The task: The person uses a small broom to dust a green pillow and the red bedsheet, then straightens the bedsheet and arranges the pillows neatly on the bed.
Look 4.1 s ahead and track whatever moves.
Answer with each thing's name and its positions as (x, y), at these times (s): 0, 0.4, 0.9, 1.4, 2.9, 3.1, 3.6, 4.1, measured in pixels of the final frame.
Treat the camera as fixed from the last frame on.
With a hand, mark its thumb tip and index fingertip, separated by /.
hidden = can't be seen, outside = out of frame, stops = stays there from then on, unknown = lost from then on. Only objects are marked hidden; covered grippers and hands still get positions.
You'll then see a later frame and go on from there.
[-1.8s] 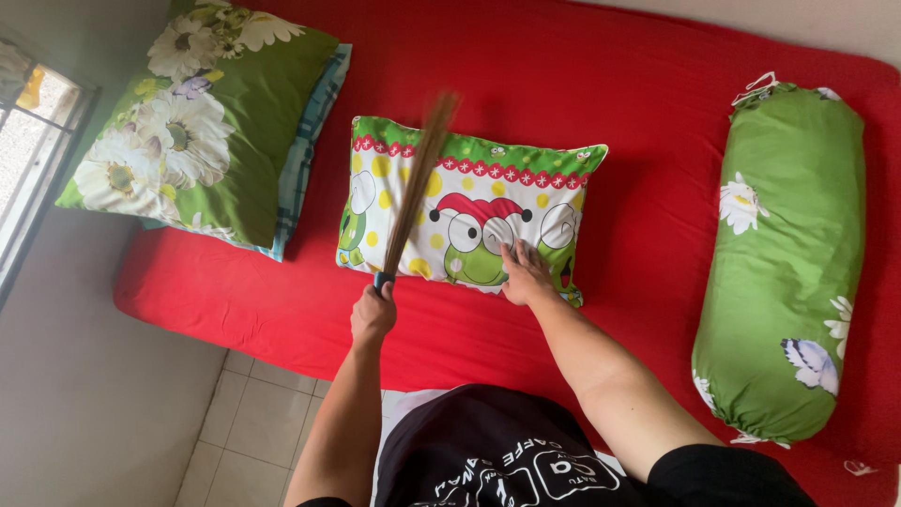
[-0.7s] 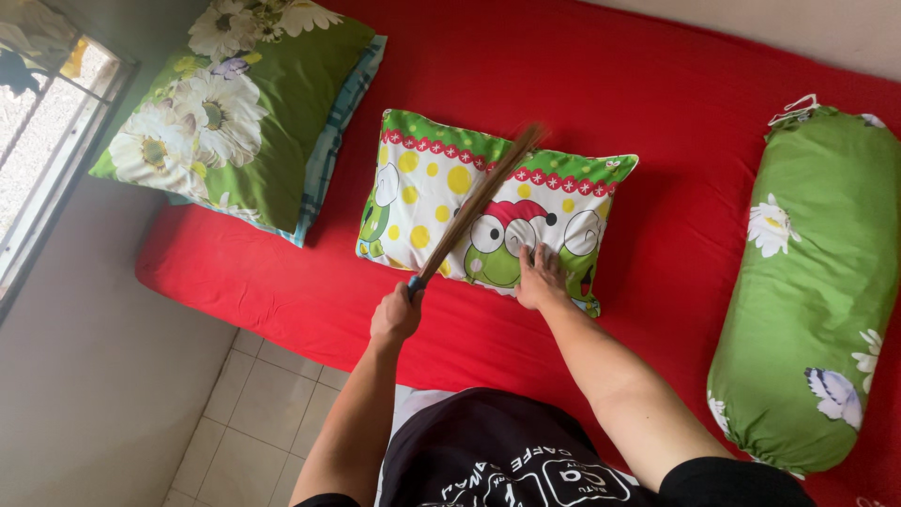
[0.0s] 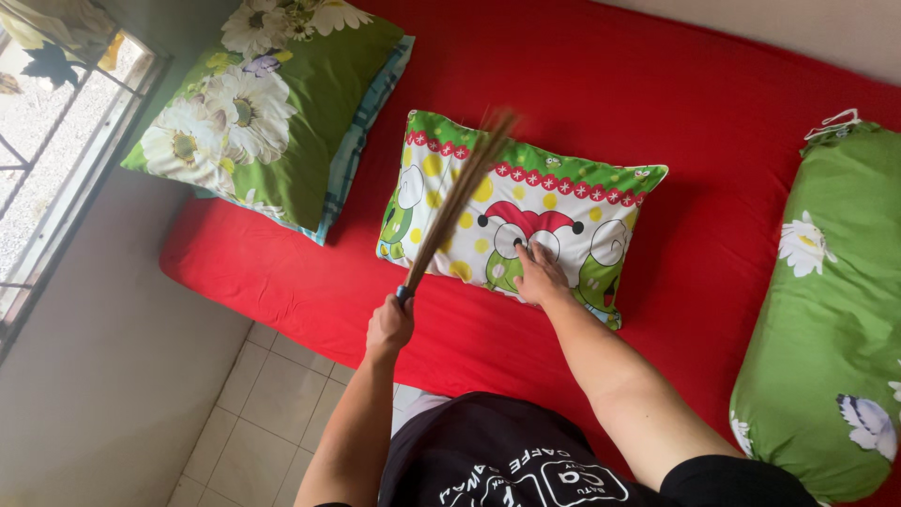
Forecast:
stick broom with blue handle: (453, 208) (440, 172) (387, 210) (388, 230) (399, 224) (461, 223) (384, 240) (408, 249)
left hand: (412, 299)/(397, 308) (412, 285)/(398, 293) (385, 300)/(373, 313) (386, 315)/(374, 327) (396, 321)/(383, 332) (421, 327)/(405, 334) (398, 320)/(387, 332) (404, 348)/(393, 362)
right hand: (516, 279)/(520, 244) (527, 287)/(531, 245) (526, 296)/(543, 246) (532, 302)/(539, 247) stops

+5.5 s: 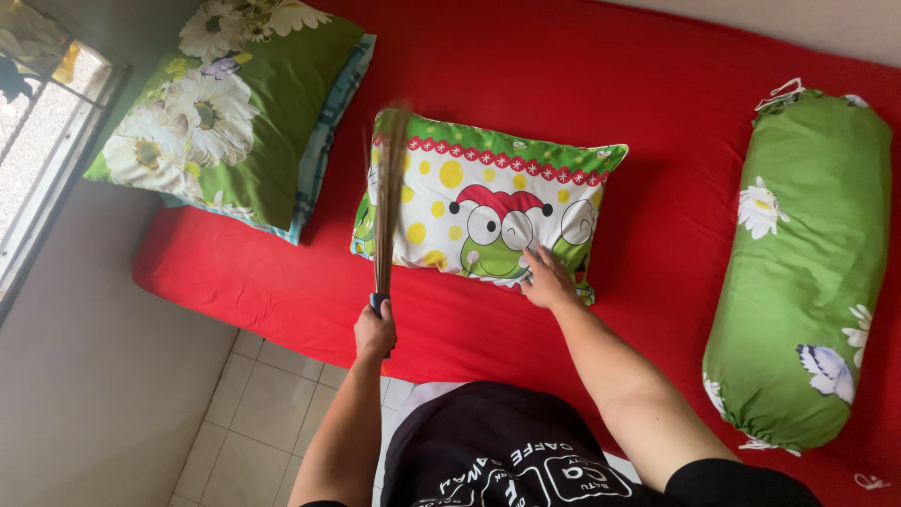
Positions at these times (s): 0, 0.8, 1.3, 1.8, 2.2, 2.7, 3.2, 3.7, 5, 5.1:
stick broom with blue handle: (386, 218) (471, 175) (456, 173) (575, 194) (571, 211) (585, 238) (569, 229) (627, 259) (707, 142) (718, 128)
green and white frog-print pillow: (483, 206) (483, 206) (483, 206) (483, 206) (483, 206) (483, 206) (483, 206) (507, 179) (551, 161) (560, 160)
left hand: (387, 304)/(383, 318) (446, 246)/(459, 248) (436, 275)/(414, 241) (430, 266)/(415, 227) (425, 272)/(422, 231) (424, 273)/(417, 233) (427, 276)/(415, 242) (403, 253)/(373, 222) (417, 182)/(398, 161) (418, 153)/(414, 141)
right hand: (524, 283)/(527, 247) (456, 276)/(454, 266) (500, 285)/(513, 277) (559, 288)/(574, 286) (559, 306)/(574, 307) (553, 321)/(568, 327) (543, 331)/(558, 333) (563, 344)/(566, 354) (616, 231)/(630, 220) (637, 209)/(652, 197)

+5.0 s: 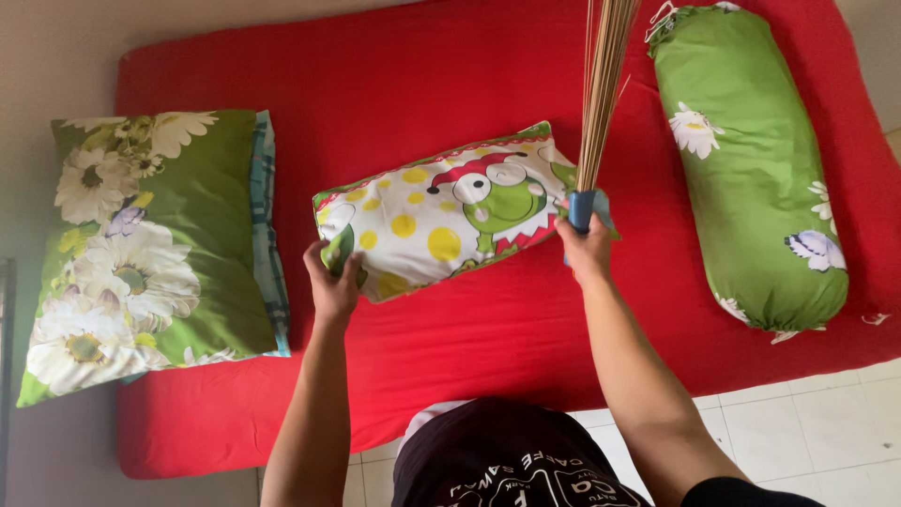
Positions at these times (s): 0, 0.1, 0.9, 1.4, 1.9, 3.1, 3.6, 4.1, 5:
stick broom with blue handle: (597, 106) (598, 91) (516, 93) (638, 57) (569, 27) (374, 163) (448, 125) (564, 113) (399, 140)
green and white frog-print pillow: (450, 211) (457, 206) (477, 203) (470, 194) (463, 169) (475, 171) (483, 168) (486, 178) (476, 175)
left hand: (355, 257)/(329, 244) (342, 232)/(334, 221) (355, 207)/(340, 200) (361, 221)/(342, 193) (344, 207)/(325, 189) (330, 200)/(328, 183) (345, 191)/(335, 189) stops
right hand: (557, 218)/(566, 201) (565, 191)/(573, 174) (517, 200)/(544, 178) (584, 141)/(605, 127) (542, 103)/(560, 89) (462, 277)/(462, 239) (488, 257)/(495, 219) (562, 232)/(579, 198) (464, 275)/(467, 236)

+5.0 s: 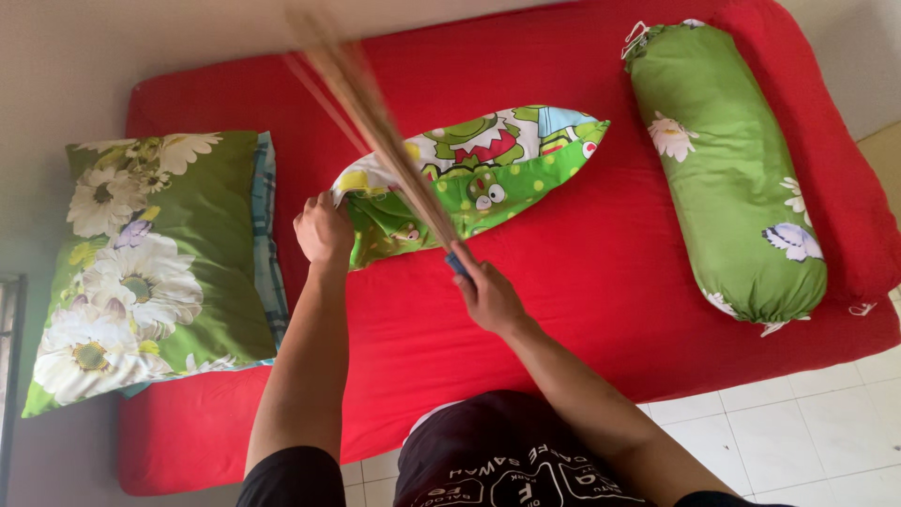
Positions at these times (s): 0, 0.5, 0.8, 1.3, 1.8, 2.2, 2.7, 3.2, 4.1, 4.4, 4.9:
stick broom with blue handle: (393, 155) (528, 133) (483, 144) (623, 120) (570, 190) (537, 227) (514, 204) (489, 162) (565, 175) (498, 191) (448, 175)
green and white frog-print pillow: (462, 180) (446, 189) (453, 190) (437, 192) (430, 193) (420, 194) (392, 163) (397, 151) (409, 143) (404, 147) (399, 169)
left hand: (343, 201)/(331, 199) (313, 208)/(310, 201) (321, 201)/(310, 201) (302, 204)/(292, 211) (296, 205)/(289, 212) (291, 202)/(275, 206) (323, 251)/(289, 248) (352, 274)/(328, 278) (374, 245)/(346, 263) (380, 252)/(374, 266) (399, 312)/(400, 324)
right hand: (459, 280)/(460, 243) (559, 239)/(570, 208) (518, 268)/(528, 235) (583, 238)/(606, 214) (555, 269)/(568, 249) (535, 290)/(547, 269) (524, 290)/(536, 268) (516, 255)/(525, 231) (561, 276)/(578, 254) (538, 291)/(548, 268) (497, 287)/(500, 254)

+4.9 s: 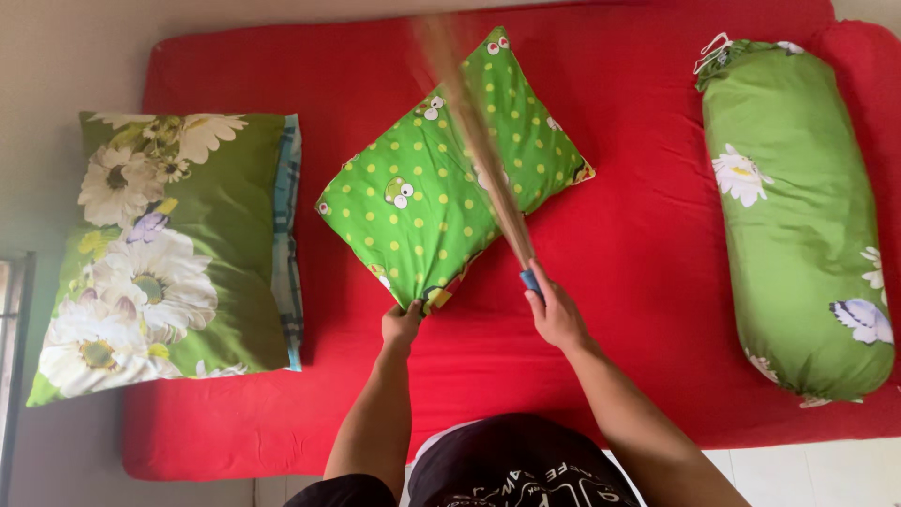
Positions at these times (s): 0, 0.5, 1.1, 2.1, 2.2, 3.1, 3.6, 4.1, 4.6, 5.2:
stick broom with blue handle: (490, 169) (547, 180) (450, 249) (480, 252) (470, 269) (540, 176) (572, 206) (573, 218) (460, 180) (515, 163)
green and white frog-print pillow: (453, 172) (469, 212) (469, 212) (469, 212) (469, 212) (469, 212) (469, 212) (434, 190) (447, 188) (442, 196)
left hand: (419, 301)/(418, 312) (410, 367)/(408, 373) (410, 404)/(410, 407) (410, 404)/(412, 408) (410, 403)/(412, 408) (405, 390)/(406, 395) (395, 365)/(397, 370) (404, 326)/(385, 325) (411, 285)/(383, 295) (409, 295)/(404, 303)
right hand: (528, 292)/(536, 259) (553, 284)/(568, 255) (528, 341)/(523, 307) (532, 352)/(528, 318) (534, 360)/(526, 325) (551, 283)/(561, 253) (558, 300)/(576, 276) (563, 304)/(580, 284) (509, 297)/(514, 263) (538, 260)/(549, 233)

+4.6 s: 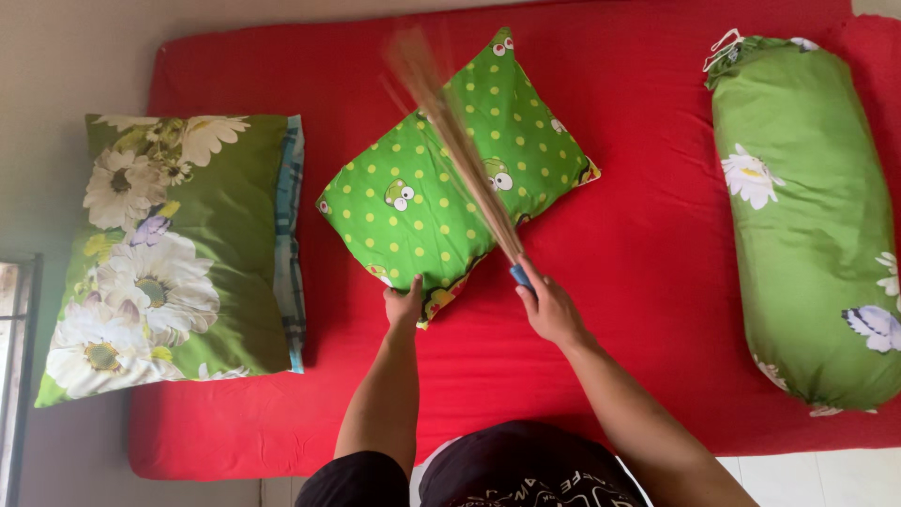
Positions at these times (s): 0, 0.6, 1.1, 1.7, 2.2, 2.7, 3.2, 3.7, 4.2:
stick broom with blue handle: (469, 169) (526, 150) (570, 190) (588, 209) (600, 261) (614, 258) stops
green and white frog-print pillow: (456, 177) (450, 185) (468, 207) (471, 203) (471, 203) (471, 203) (481, 208) (483, 285) (513, 323)
left hand: (420, 276)/(392, 287) (419, 287)/(413, 295) (468, 325)/(459, 336) (430, 303)/(408, 316) (384, 323)/(357, 334) (387, 252)/(344, 242) (402, 262)/(390, 269) (433, 359)/(431, 358) (450, 344)/(446, 337)
right hand: (520, 289)/(525, 254) (550, 250)/(562, 223) (574, 284)/(588, 259) (582, 304)/(600, 278) (581, 357)/(603, 351) (517, 288)/(544, 271) (506, 293)/(530, 285) (544, 327)/(562, 308) (571, 350)/(570, 326)

